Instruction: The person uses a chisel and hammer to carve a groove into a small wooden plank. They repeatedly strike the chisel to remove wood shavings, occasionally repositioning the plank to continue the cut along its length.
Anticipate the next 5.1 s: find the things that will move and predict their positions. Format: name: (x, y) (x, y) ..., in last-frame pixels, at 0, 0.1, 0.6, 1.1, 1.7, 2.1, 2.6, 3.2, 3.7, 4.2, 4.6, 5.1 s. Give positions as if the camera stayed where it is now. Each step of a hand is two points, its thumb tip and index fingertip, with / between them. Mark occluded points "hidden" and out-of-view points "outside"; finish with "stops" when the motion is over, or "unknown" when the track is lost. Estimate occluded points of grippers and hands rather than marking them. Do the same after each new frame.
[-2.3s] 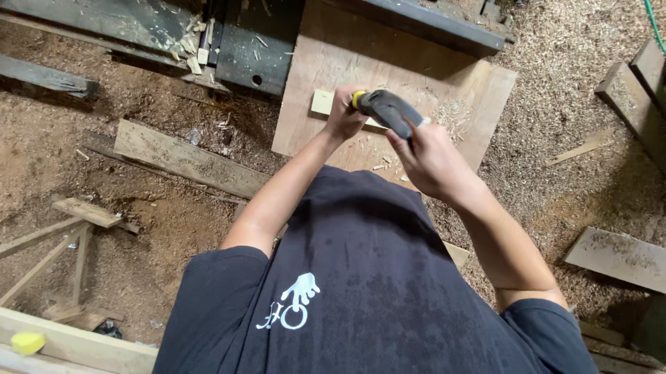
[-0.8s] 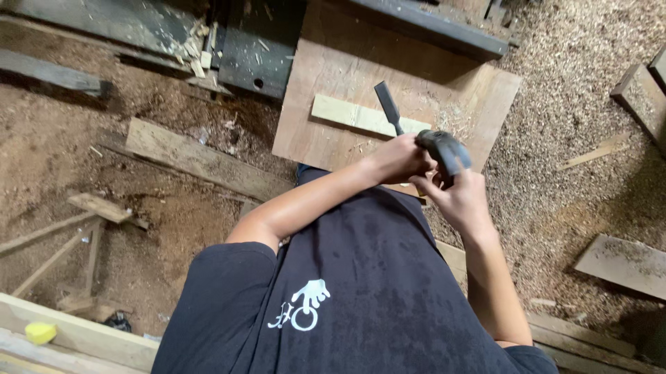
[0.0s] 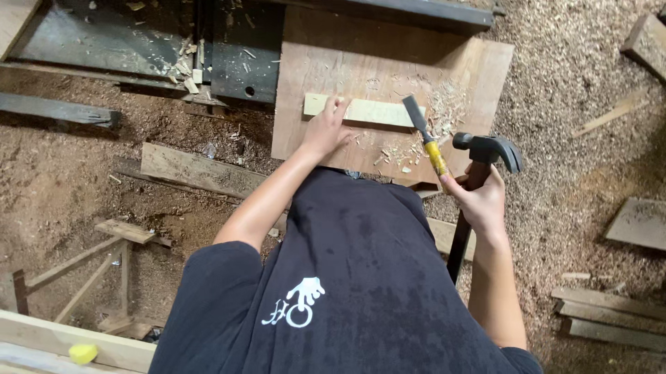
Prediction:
claw hammer: (482, 161) (480, 164) (475, 173) (445, 159) (447, 142) (434, 135) (433, 154) (427, 174) (401, 189) (396, 181) (396, 171) (394, 177)
yellow-handled chisel: (428, 139) (424, 142) (419, 151) (390, 147) (390, 137) (392, 127) (387, 116) (383, 108) (382, 106) stops
small pale wooden plank: (362, 111) (360, 111) (363, 82) (352, 68) (354, 64) (368, 67) stops
left hand: (358, 133)/(353, 100) (361, 135)/(354, 98) (353, 114)/(350, 82) (355, 120)/(325, 83) (355, 117)/(330, 83) (379, 141)/(377, 105) (394, 135)/(403, 130) (390, 131)/(394, 128) (387, 131)/(389, 127) (388, 125)/(389, 123) (387, 125)/(387, 123) (385, 133)/(385, 131)
right hand: (443, 176)/(464, 174) (442, 179)/(463, 178) (435, 185)/(455, 188) (412, 177)/(430, 174) (415, 163)/(429, 159) (405, 151)/(415, 148) (418, 158)/(422, 151) (414, 179)/(419, 174) (405, 199)/(413, 183) (403, 189)/(410, 171) (400, 181)/(410, 174) (397, 186)/(408, 174)

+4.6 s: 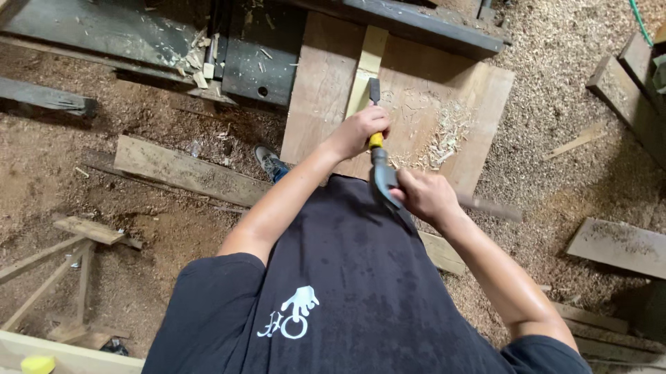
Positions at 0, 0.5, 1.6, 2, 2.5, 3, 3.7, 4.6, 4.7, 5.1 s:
claw hammer: (388, 181) (385, 186) (380, 204) (377, 183) (379, 177) (383, 200) (386, 186) stops
left hand: (382, 135)/(383, 133) (377, 142)/(378, 140) (378, 139)/(379, 138) (379, 139)/(378, 138) (376, 134)/(377, 134) (375, 131)/(378, 131) (369, 147)/(368, 147) (377, 138)/(383, 134) stops
right hand: (392, 190)/(401, 185) (388, 196)/(400, 184) (383, 212)/(392, 190) (380, 203)/(395, 187) (384, 192)/(395, 183) (381, 209)/(393, 188) (388, 198)/(403, 184) (390, 203)/(406, 191) stops

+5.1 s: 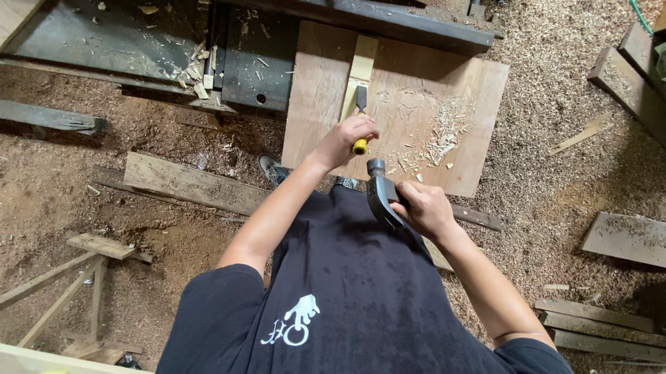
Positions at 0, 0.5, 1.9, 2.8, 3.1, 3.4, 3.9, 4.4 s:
left hand: (371, 139)/(375, 135) (373, 136)/(379, 131) (371, 145)/(376, 142) (371, 142)/(384, 137) (368, 143)/(382, 138) (369, 142)/(381, 140) (367, 151)/(371, 152) (371, 151)/(376, 147)

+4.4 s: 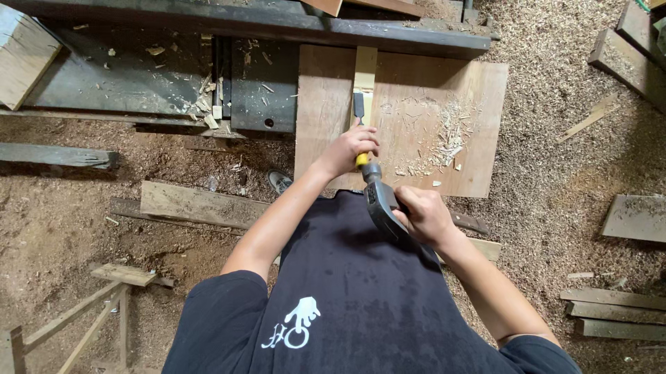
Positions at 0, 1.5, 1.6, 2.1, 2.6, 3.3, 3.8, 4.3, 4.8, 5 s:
claw hammer: (383, 199) (382, 203) (378, 183) (383, 211) (377, 199) (382, 199) (378, 206) (367, 195) (379, 207) (376, 211)
right hand: (388, 212)/(397, 198) (387, 209)/(393, 196) (384, 196)/(394, 190) (386, 219)/(393, 201) (379, 205)/(391, 196) (388, 210)/(398, 200) (384, 218)/(392, 203) (376, 205)/(386, 197) (387, 217)/(392, 201) (383, 222)/(390, 206)

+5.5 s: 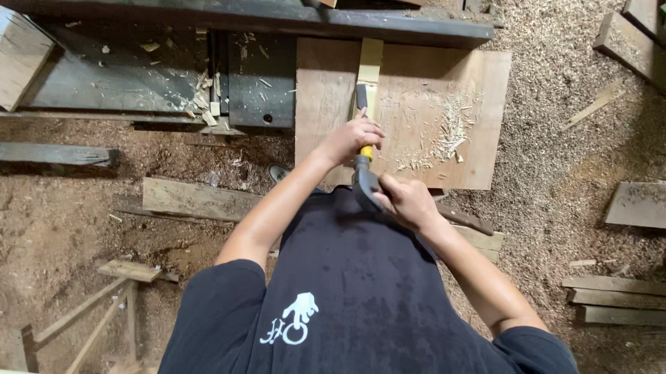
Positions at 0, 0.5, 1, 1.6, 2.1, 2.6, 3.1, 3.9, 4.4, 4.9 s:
claw hammer: (368, 185) (388, 201) (381, 189) (380, 196) (378, 200) (377, 199) (376, 189) (396, 199) (388, 201) (370, 180)
left hand: (369, 152)/(379, 151) (372, 158)/(380, 156) (379, 147)/(387, 148) (377, 151)/(385, 152) (374, 154)/(382, 158) (370, 157)/(375, 161) (371, 150)/(376, 153) (373, 143)/(369, 136) (371, 135)/(368, 130) (374, 134)/(370, 131)
right hand: (376, 199)/(388, 193) (393, 211)/(399, 198) (389, 205)/(400, 200) (387, 206)/(396, 199) (383, 210)/(396, 199) (385, 207)/(394, 195) (384, 198)/(397, 190) (398, 208)/(406, 198) (390, 210)/(396, 195) (375, 193)/(389, 189)

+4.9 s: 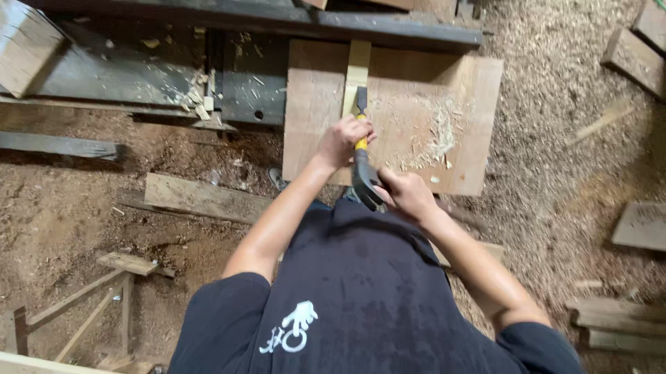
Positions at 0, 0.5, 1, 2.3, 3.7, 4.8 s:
claw hammer: (367, 182) (371, 185) (384, 196) (369, 201) (376, 204) (394, 190)
yellow-handled chisel: (361, 118) (361, 121) (348, 126) (353, 125) (362, 124) (360, 130)
left hand: (373, 137)/(369, 134) (375, 140)/(370, 135) (363, 145)/(358, 138) (370, 146)/(363, 142) (379, 142)/(370, 136) (364, 152)/(371, 147)
right hand: (373, 196)/(387, 192) (377, 199)/(389, 195) (385, 204)/(401, 202) (376, 211)/(388, 203) (380, 205)/(391, 198) (398, 198)/(411, 197)

